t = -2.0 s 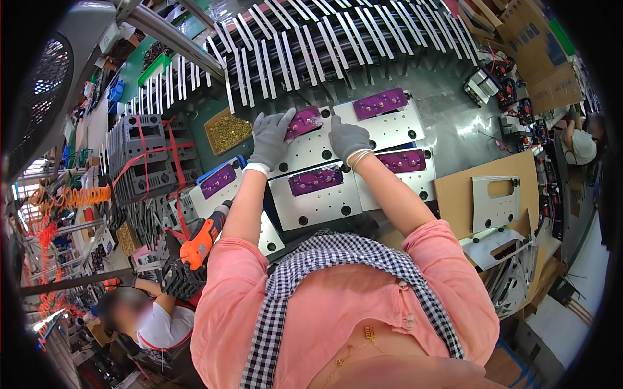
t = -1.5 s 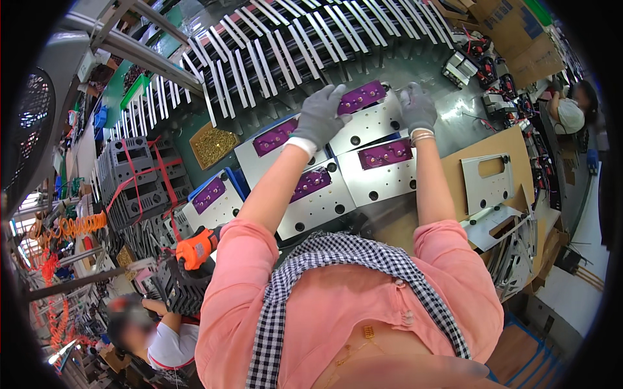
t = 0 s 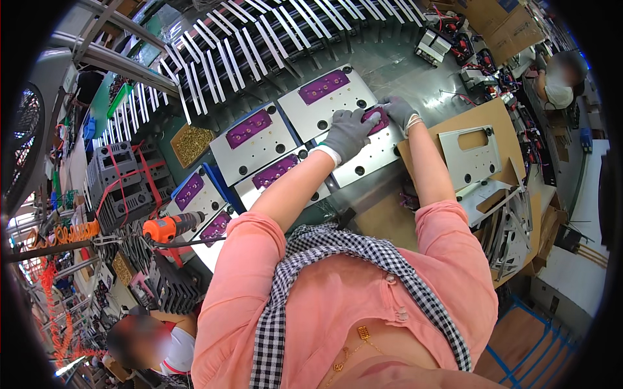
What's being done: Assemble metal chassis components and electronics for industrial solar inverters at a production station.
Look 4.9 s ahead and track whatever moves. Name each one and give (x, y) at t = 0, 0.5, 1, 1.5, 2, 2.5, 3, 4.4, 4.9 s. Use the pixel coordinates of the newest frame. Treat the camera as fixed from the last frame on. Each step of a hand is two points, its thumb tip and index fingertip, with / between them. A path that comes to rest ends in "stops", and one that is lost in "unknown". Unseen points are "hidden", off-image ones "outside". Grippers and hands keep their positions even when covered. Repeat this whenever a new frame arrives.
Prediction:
orange electric screwdriver: (171, 227) (171, 227) (171, 227) (204, 184) (230, 157) (242, 163) (260, 159) (113, 253) (164, 172)
handful of brass screws: hidden hidden hidden hidden hidden (193, 123) (166, 164) (174, 235) (222, 229)
left hand: (366, 139)/(375, 116) (366, 141)/(372, 119) (351, 189)/(352, 157) (184, 153)/(185, 152) (218, 133)/(217, 126) (190, 117)/(190, 114) (154, 151)/(154, 155) (158, 227)/(175, 223) (214, 221)/(224, 215)
right hand: (376, 107)/(376, 106) (388, 110)/(388, 113) (381, 107)/(384, 97) (213, 210)/(192, 164) (246, 157)/(242, 114) (246, 170)/(240, 127) (262, 174)/(250, 141) (134, 231)/(119, 221) (169, 169)/(167, 151)

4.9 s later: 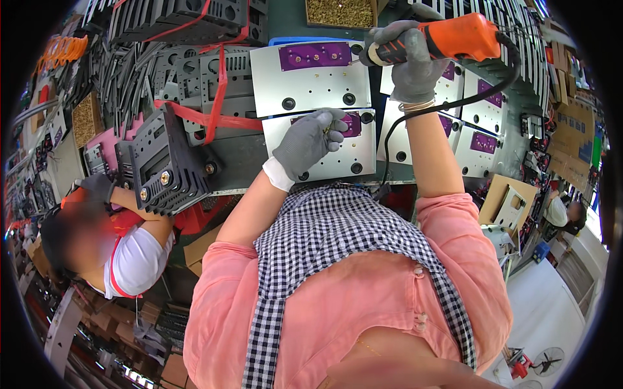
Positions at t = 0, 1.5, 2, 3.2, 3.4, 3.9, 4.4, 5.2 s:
orange electric screwdriver: (438, 41) (453, 80) (444, 68) outside outside (416, 111) (459, 171) (487, 196)
handful of brass screws: (326, 128) (302, 109) (295, 107) (267, 118) (262, 117) (265, 128) (300, 146) (352, 167)
left hand: (322, 112)/(339, 113) (289, 79)/(309, 93) (281, 77)/(302, 86) (259, 99)/(270, 103) (248, 93)/(267, 99) (244, 99)/(272, 116) (294, 116)/(310, 132) (344, 142)/(360, 161)
right hand: (411, 32)/(412, 9) (476, 110)/(424, 9) (461, 89)/(410, 2) (274, 10)/outside (293, 2)/outside (422, 181)/(380, 28) (469, 234)/(451, 134) (501, 252)/(502, 175)

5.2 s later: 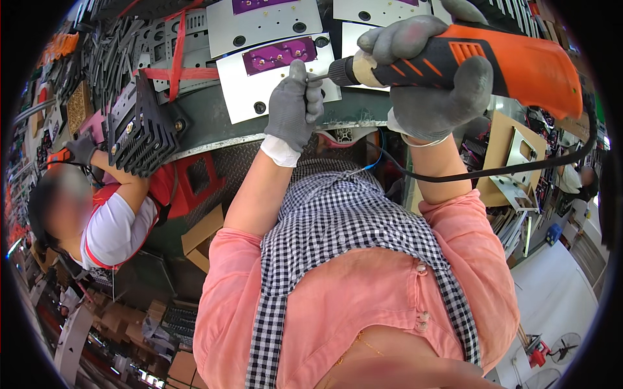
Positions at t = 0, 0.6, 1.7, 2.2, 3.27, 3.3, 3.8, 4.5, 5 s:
orange electric screwdriver: (467, 63) (417, 66) (395, 28) (389, 38) (316, 49) (317, 49) (278, 40) (206, 49) (206, 49)
handful of brass screws: (307, 88) (284, 87) (284, 89) (278, 96) (241, 97) (240, 98) (240, 99) (227, 107) (223, 104)
left hand: (292, 60)/(316, 82) (267, 63)/(293, 74) (273, 88)/(288, 80) (274, 82)/(280, 83) (216, 74)/(245, 79) (216, 74)/(245, 79) (216, 80)/(243, 81) (213, 88)/(230, 87) (210, 87)/(227, 80)
right hand: (506, 79)/outside (452, 75)/outside (349, 19)/outside (345, 29)/(362, 10) (389, 81)/(268, 45) (384, 78)/(268, 45) (271, 27)/outside (211, 40)/(194, 39) (196, 32)/(193, 49)

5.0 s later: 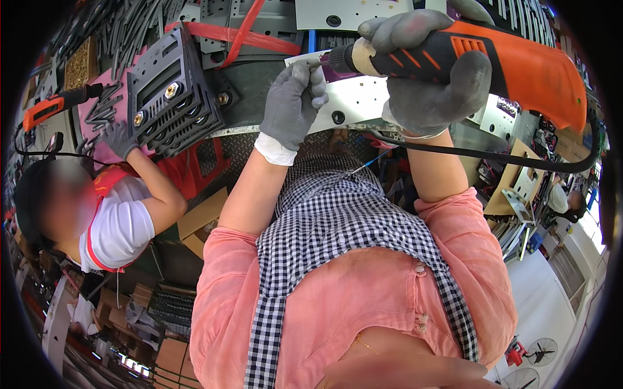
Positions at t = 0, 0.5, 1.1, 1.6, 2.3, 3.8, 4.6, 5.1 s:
orange electric screwdriver: (469, 60) (440, 37) (426, 47) (510, 65) (564, 166) (540, 123) (534, 119) (559, 140)
silver plate with purple board: (350, 92) (350, 92) (347, 88) (344, 78) stops
handful of brass screws: (309, 86) hidden hidden hidden (470, 106) (441, 99) (434, 92) (450, 93)
left hand: (297, 62)/(317, 60) (280, 74)/(282, 71) (305, 73)/(307, 76) (280, 65)/(286, 59) (475, 84)/(473, 100) (445, 87)/(445, 85) (439, 83)/(437, 84) (453, 71)/(453, 88)
right hand: (498, 56)/(405, 27) (406, 26)/outside (374, 42)/(387, 8) (510, 60)/(461, 27) (571, 200)/(581, 147) (535, 114)/(537, 97) (517, 101)/(531, 95) (564, 160)/(567, 112)

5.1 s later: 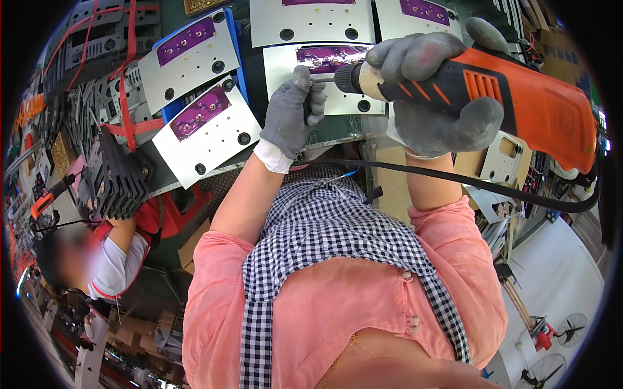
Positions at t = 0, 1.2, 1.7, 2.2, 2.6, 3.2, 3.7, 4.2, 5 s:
orange electric screwdriver: (477, 94) (369, 29) (416, 31) outside outside outside outside outside hidden
handful of brass screws: (310, 95) (271, 105) (267, 88) (273, 62) (288, 38) (305, 37) (305, 36) hidden hidden
left hand: (298, 68)/(318, 86) (266, 84)/(275, 88) (251, 58)/(274, 79) (262, 31)/(282, 54) (279, 9)/(298, 32) (302, 15)/(317, 20) (306, 22)/(311, 23) outside/(250, 13) outside
right hand: (504, 138)/(480, 22) (322, 27)/outside (461, 60)/outside (474, 3)/outside unknown

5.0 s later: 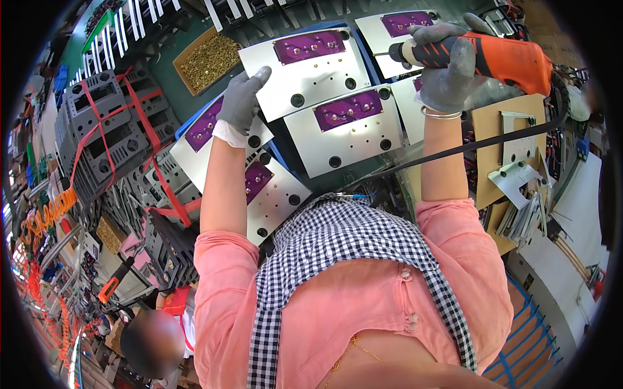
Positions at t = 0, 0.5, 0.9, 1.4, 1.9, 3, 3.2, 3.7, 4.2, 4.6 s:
orange electric screwdriver: (479, 56) (465, 33) (433, 13) (430, 11) (427, 13) (401, 58) (401, 56) (385, 65) (324, 10) (322, 2)
handful of brass screws: hidden hidden hidden (304, 86) (306, 87) (299, 98) (300, 98) (295, 105) (300, 115) (293, 110)
left hand: (267, 69)/(269, 79) (276, 68)/(272, 81) (278, 65)/(277, 63) (302, 74)/(307, 67) (311, 75)/(310, 73) (287, 71)/(303, 88) (286, 72)/(302, 88) (286, 79)/(298, 100) (296, 105)/(307, 94) (290, 100)/(293, 94)
right hand: (458, 49)/(470, 24) (439, 22)/outside outside (396, 2)/outside (389, 9)/outside (410, 85)/(382, 8) (411, 79)/(382, 7) (395, 83)/(360, 13) (290, 3)/outside (279, 13)/outside

